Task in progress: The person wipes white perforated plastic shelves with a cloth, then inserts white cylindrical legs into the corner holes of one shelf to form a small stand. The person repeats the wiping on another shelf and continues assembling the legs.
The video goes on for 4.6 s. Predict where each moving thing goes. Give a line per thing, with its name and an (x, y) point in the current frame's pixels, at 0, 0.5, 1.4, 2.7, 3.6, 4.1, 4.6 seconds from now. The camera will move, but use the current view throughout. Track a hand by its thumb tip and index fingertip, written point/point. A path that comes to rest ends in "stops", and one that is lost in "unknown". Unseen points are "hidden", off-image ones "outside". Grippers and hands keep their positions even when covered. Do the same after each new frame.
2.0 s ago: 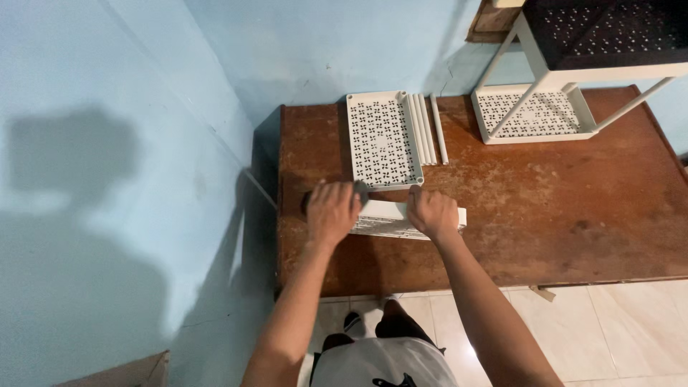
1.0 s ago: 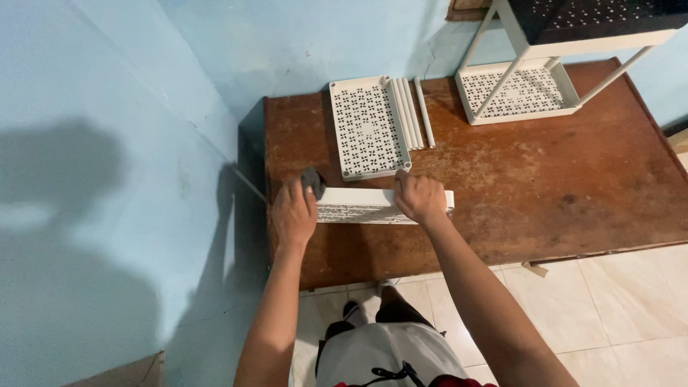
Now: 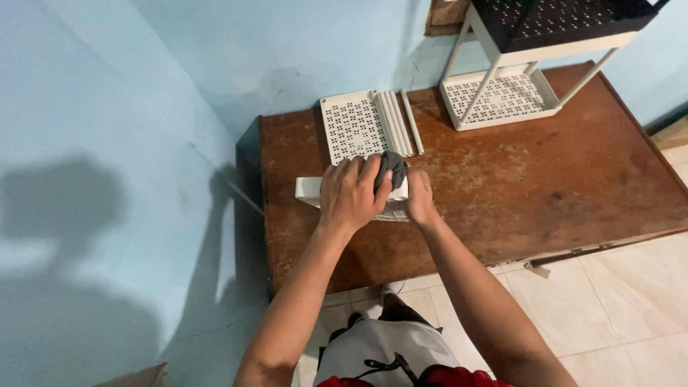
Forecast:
white perforated plastic shelf: (355, 196) (384, 194) (369, 194) (399, 197) (486, 201) (481, 200) (493, 196)
gray and yellow cloth: (388, 171) (383, 166) (405, 169) (365, 235) (459, 231) (483, 216) (516, 199)
left hand: (385, 174)/(375, 163) (393, 168)/(384, 155) (416, 179)/(410, 162) (383, 248)/(366, 209) (458, 246)/(476, 222) (497, 214)/(490, 195) (508, 194)/(503, 184)
right hand: (409, 170)/(397, 178) (432, 174)/(417, 174) (431, 172)/(421, 177) (490, 194)/(451, 177) (562, 235)/(536, 216) (549, 232)/(555, 224) (516, 208)/(524, 187)

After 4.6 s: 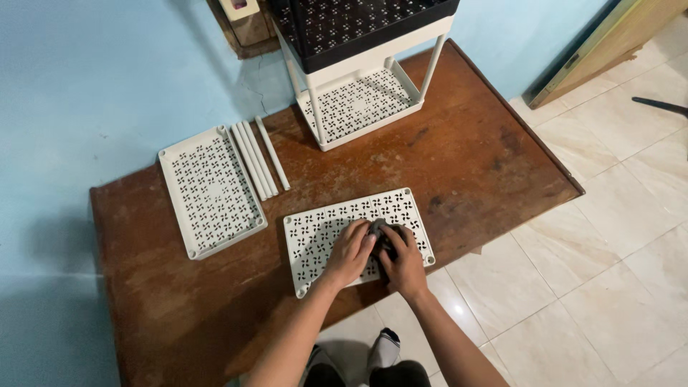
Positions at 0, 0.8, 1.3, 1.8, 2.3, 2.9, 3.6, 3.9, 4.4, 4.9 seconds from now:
gray and yellow cloth: (382, 239) (381, 213) (371, 211) (358, 229) (386, 222) (383, 226) (378, 229) (406, 237) (377, 242) (410, 245)
left hand: (372, 236)/(369, 222) (342, 230)/(344, 209) (343, 233)/(345, 212) (345, 236)/(345, 207) (358, 245)/(358, 216) (361, 251)/(359, 215) (365, 263)/(359, 216) (369, 259)/(360, 217) (364, 267)/(361, 228) (369, 274)/(359, 230)
right hand: (383, 250)/(385, 225) (376, 228)/(375, 212) (368, 228)/(365, 206) (357, 245)/(354, 219) (379, 240)/(374, 218) (378, 237)/(380, 219) (375, 241)/(379, 227) (405, 244)/(405, 229) (375, 256)/(375, 238) (407, 255)/(409, 238)

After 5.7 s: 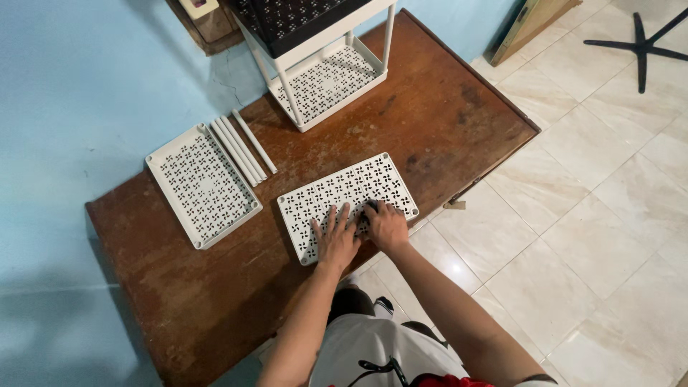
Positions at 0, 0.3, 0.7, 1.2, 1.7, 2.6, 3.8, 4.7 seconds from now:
gray and yellow cloth: (371, 213) (409, 194) (386, 225) (384, 211) (399, 209) (396, 216) (351, 178) (303, 204)
left hand: (358, 241)/(355, 223) (365, 237)/(358, 216) (363, 237)/(358, 216) (364, 238)/(357, 217) (364, 238)/(359, 216) (360, 242)/(360, 222) (330, 245)/(312, 196) (321, 245)/(299, 204)
right hand: (372, 222)/(368, 207) (408, 205)/(405, 189) (381, 235)/(382, 220) (383, 219)/(382, 209) (398, 220)/(397, 204) (397, 225)/(397, 210) (347, 190)/(345, 171) (312, 218)/(306, 195)

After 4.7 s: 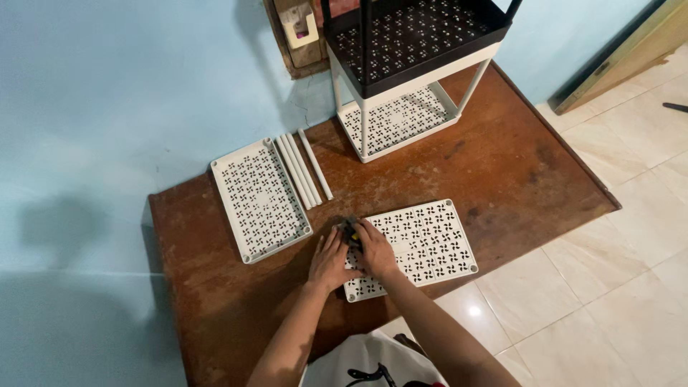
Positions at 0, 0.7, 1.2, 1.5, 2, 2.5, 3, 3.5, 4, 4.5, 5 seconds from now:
gray and yellow cloth: (350, 232) (346, 232) (414, 219) (362, 244) (377, 245) (446, 236) (387, 271) (397, 265) (434, 257) (412, 278) (376, 282)
left hand: (362, 277)/(346, 231) (353, 274)/(345, 233) (363, 274)/(347, 229) (359, 271)/(348, 241) (372, 292)/(353, 246) (372, 289)/(338, 252) (365, 288)/(348, 256) (371, 292)/(371, 255) (372, 293)/(366, 253) (369, 290)/(367, 258) (369, 286)/(375, 263)
right hand: (357, 248)/(356, 224) (351, 251)/(350, 226) (411, 231)/(414, 213) (373, 269)/(366, 245) (378, 265)/(377, 243) (446, 251)/(446, 232) (402, 289)/(389, 268) (400, 285)/(397, 265) (439, 277)/(437, 256) (421, 294)/(412, 277) (391, 309)/(380, 288)

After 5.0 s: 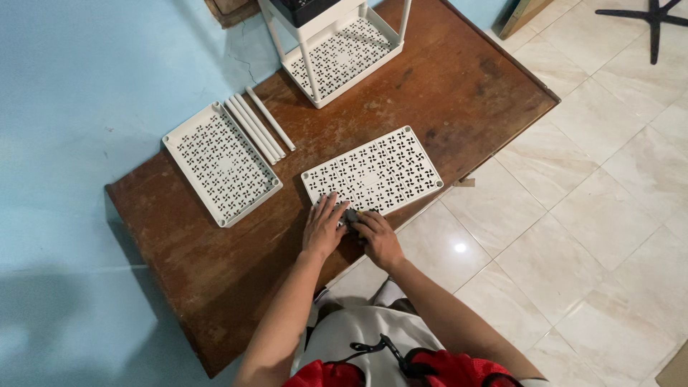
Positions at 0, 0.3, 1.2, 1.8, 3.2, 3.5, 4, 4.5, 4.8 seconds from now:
white perforated plastic shelf: (372, 180) (373, 182) (370, 190) (368, 187) (365, 188) (363, 190) stops
gray and yellow cloth: (351, 219) (411, 200) (393, 152) (370, 150) (311, 179) (307, 179) (294, 189) (301, 203) (314, 188)
left hand: (346, 226)/(348, 202) (348, 229)/(348, 203) (330, 221)/(326, 205) (324, 221)/(317, 193) (318, 202)/(318, 175) (313, 193)/(314, 174) (300, 214)/(301, 190) (298, 225)/(306, 205) (318, 205)/(322, 187)
right hand: (370, 241)/(356, 224) (422, 210)/(410, 195) (393, 167)/(387, 148) (370, 168)/(364, 145) (358, 175)/(357, 153) (355, 176)/(354, 154) (354, 177)/(353, 155) (355, 180)/(354, 158) (365, 189)/(366, 162)

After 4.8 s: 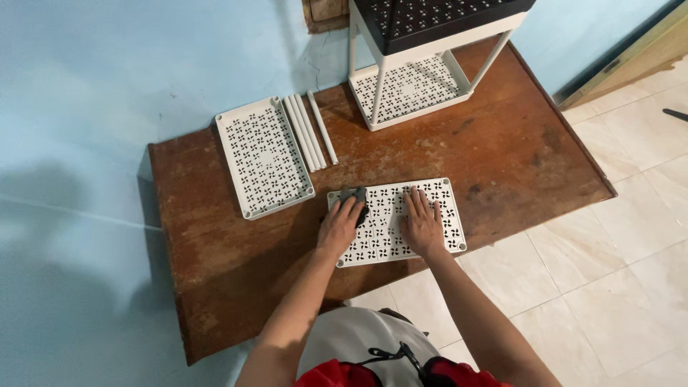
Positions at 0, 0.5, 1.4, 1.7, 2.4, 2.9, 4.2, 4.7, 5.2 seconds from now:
gray and yellow cloth: (350, 204) (366, 204) (369, 238) (341, 241) (348, 248) (344, 258) (403, 208) (346, 196) (400, 201)
left hand: (349, 222)/(359, 205) (363, 213)/(370, 199) (367, 259)/(375, 239) (341, 266)/(347, 242) (355, 268)/(360, 247) (339, 278)/(346, 263) (419, 229)/(418, 202) (352, 217)/(352, 191) (389, 220)/(406, 200)
right hand: (401, 219)/(408, 193) (404, 227)/(414, 204) (404, 231)/(412, 207) (408, 237)/(414, 212) (408, 239)/(414, 214) (408, 239)/(413, 215) (428, 235)/(439, 205) (426, 239)/(445, 205) (426, 239)/(445, 205)

